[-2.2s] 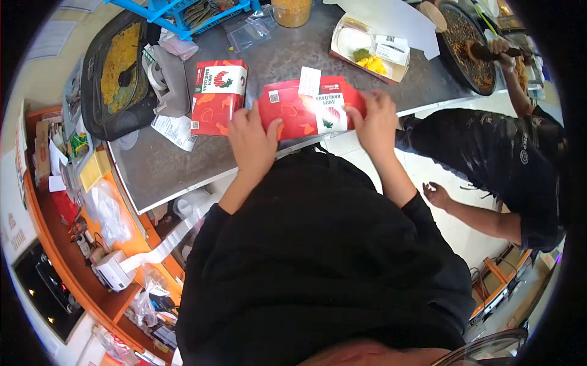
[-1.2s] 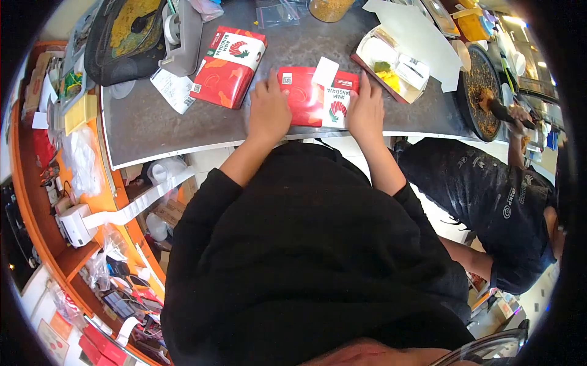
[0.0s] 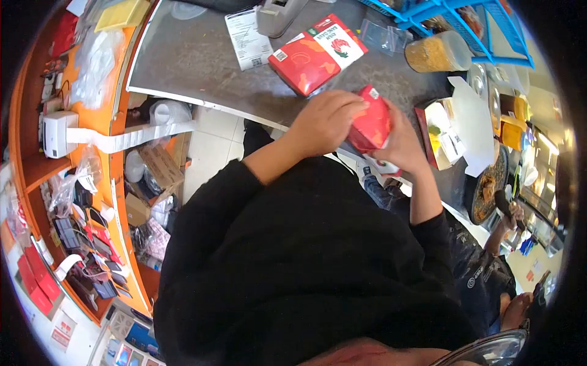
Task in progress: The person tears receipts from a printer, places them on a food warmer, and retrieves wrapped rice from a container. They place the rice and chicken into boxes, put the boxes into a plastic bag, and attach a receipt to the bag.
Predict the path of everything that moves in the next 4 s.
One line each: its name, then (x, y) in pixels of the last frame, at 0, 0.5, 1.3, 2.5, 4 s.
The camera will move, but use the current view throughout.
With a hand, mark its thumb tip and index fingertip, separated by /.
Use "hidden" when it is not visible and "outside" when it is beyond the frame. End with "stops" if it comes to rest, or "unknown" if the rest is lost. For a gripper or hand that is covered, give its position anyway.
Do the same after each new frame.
red chicken takeaway box: (371, 124) (295, 24) hidden hidden hidden
clear plastic bag: hidden hidden (93, 75) (78, 45) (98, 58)
left hand: (346, 118)/(359, 103) (118, 89)/(105, 83) (78, 78)/(81, 77) (59, 77)/(65, 68) (86, 69)/(86, 66)
right hand: (373, 152)/(386, 100) (311, 56)/(330, 1) (99, 72)/(97, 73) outside (107, 15)/(104, 7)

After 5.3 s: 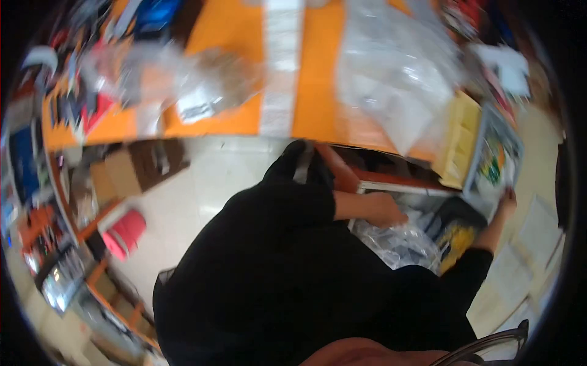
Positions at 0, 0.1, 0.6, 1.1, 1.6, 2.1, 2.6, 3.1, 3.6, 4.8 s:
red chicken takeaway box: hidden hidden hidden (381, 321) (381, 321) (381, 321) (381, 321) (383, 335) (383, 271) (388, 313)
clear plastic bag: (399, 242) (400, 249) (400, 249) (400, 219) (354, 234) (352, 236) (373, 234) (388, 265) (389, 267) (392, 316)
small white wrapped packet: hidden hidden (518, 189) (409, 236) (348, 239) (344, 241) (360, 243) (374, 269) hidden hidden
left hand: (391, 223)/(395, 221) (389, 224)/(396, 221) (390, 223)/(399, 221) (379, 210)/(380, 206) (366, 227)/(364, 214) (360, 232)/(357, 219) (371, 234)/(368, 224) (383, 252)/(395, 246) (397, 252)/(401, 246) (400, 319)/(426, 299)
right hand: (508, 186)/(509, 187) (510, 188)/(511, 189) (522, 193)/(519, 195) (391, 250)/(397, 245) (383, 298)/(394, 295) (365, 278)/(379, 274) (376, 323)/(398, 331) (374, 343)/(396, 332) (364, 280)/(402, 276) (360, 314)/(373, 318)

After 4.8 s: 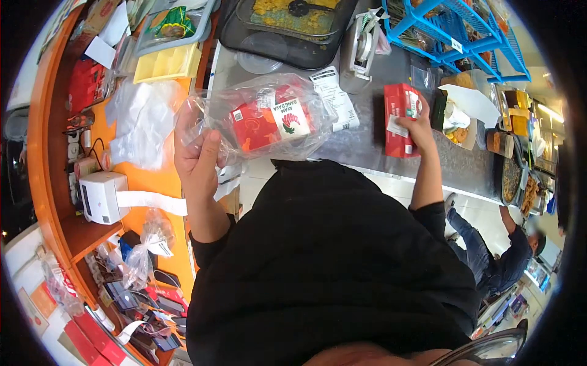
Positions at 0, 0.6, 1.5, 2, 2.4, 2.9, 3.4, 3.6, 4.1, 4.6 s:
red chicken takeaway box: (271, 121) hidden hidden (239, 141) (284, 96) hidden hidden hidden hidden hidden
red chicken takeaway box: (402, 120) (243, 129) (278, 102) (257, 97) (236, 106) (222, 118) (218, 116) (221, 118) (240, 120) (244, 108)
clear plastic bag: (261, 119) (228, 130) (265, 104) (246, 101) (255, 105) (229, 121) (225, 118) (226, 122) (240, 124) (230, 114)
thin white plastic tie: hidden hidden hidden hidden hidden hidden hidden hidden (256, 57) (240, 109)
left hand: (213, 132)/(189, 103) (206, 152)/(192, 114) (265, 126)/(257, 99) (211, 80)/(214, 77) (193, 104)/(190, 95) (230, 127)/(229, 122) (238, 127)/(231, 119) (235, 127)/(229, 121) (238, 132)/(241, 122) (233, 118)/(228, 121)
right hand: (397, 120)/(418, 96) (279, 145)/(241, 107) (220, 154)/(214, 138) (310, 134)/(312, 107) (286, 105)/(274, 65) (183, 60)/(181, 59) (179, 70)/(179, 70) (170, 67)/(170, 65) (245, 47)/(245, 41) (250, 109)/(248, 108)

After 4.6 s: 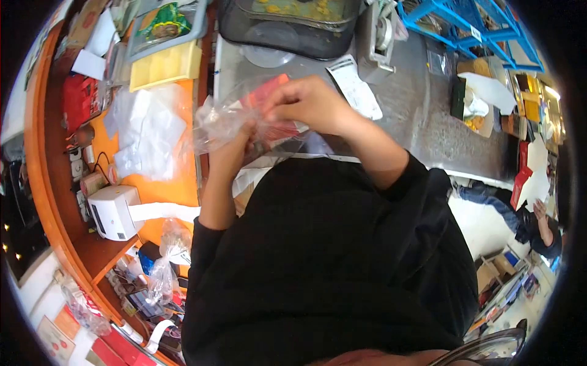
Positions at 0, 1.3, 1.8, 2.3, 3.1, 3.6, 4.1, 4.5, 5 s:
clear plastic bag: (248, 119) (268, 114) (265, 111) (262, 126) (264, 121) (265, 123) (249, 133) stops
printed order receipt: (355, 88) (355, 88) (355, 88) (355, 88) (355, 88) (355, 88) (342, 99) (364, 106) (346, 110)
thin white plastic tie: (261, 114) hidden hidden (261, 128) (262, 119) (265, 124) hidden hidden hidden
piece of clear tape: hidden hidden hidden hidden hidden hidden hidden (381, 60) (379, 78)
left hand: (250, 122)/(244, 125) (249, 145)/(245, 136) (251, 142)/(244, 127) (254, 144)/(261, 133) (258, 126)/(259, 124) (259, 128)/(257, 125) (365, 116)/(353, 97) (359, 96)/(364, 76) (337, 106)/(339, 85)
right hand: (273, 114)/(270, 113) (260, 138)/(263, 132) (274, 125)/(271, 122) (265, 120)/(260, 114) (269, 117)/(266, 113) (304, 100)/(299, 93) (373, 128)/(362, 108) (386, 51)/(380, 55) (380, 88)/(374, 82)

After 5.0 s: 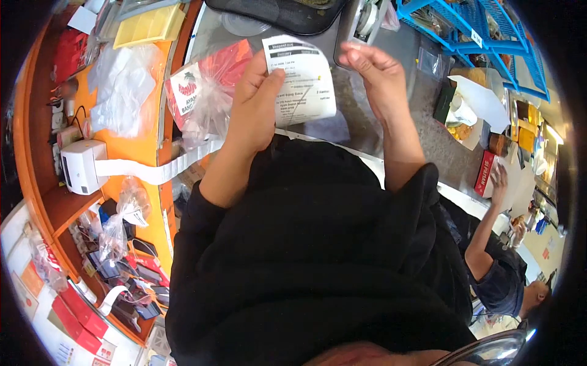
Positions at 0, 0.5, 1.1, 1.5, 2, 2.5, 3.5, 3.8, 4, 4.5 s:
red chicken takeaway box: (211, 82) (211, 82) (211, 82) (211, 82) (211, 82) (211, 82) (199, 95) (168, 80) (53, 98) (8, 168)
clear plastic bag: (209, 96) (209, 96) (209, 96) (209, 96) (209, 96) (209, 96) (214, 94) (177, 70) (52, 96) hidden
printed order receipt: (299, 81) (252, 94) (248, 90) (248, 90) (248, 90) (247, 89) (115, 90) (81, 97) (62, 102) hidden
piece of clear tape: (341, 50) (235, 60) hidden hidden hidden hidden hidden hidden hidden hidden
piece of clear tape: hidden hidden (362, 44) (352, 82) (333, 102) (282, 123) hidden hidden hidden hidden
left hand: (281, 70)/(289, 50) (244, 114)/(250, 109) (324, 105)/(318, 119) (361, 62)/(354, 67) (318, 90)/(316, 88) (263, 120)/(261, 117) (155, 184)/(154, 177) (119, 246)/(114, 249) (79, 267)/(75, 271) (44, 242)/(46, 243)
right hand: (340, 60)/(335, 54) (232, 45)/(233, 31) (360, 46)/(353, 52) (348, 102)/(346, 107) (346, 115)/(349, 116) (311, 132)/(315, 125) (201, 90)/(183, 76) (134, 55)/(141, 44) unknown

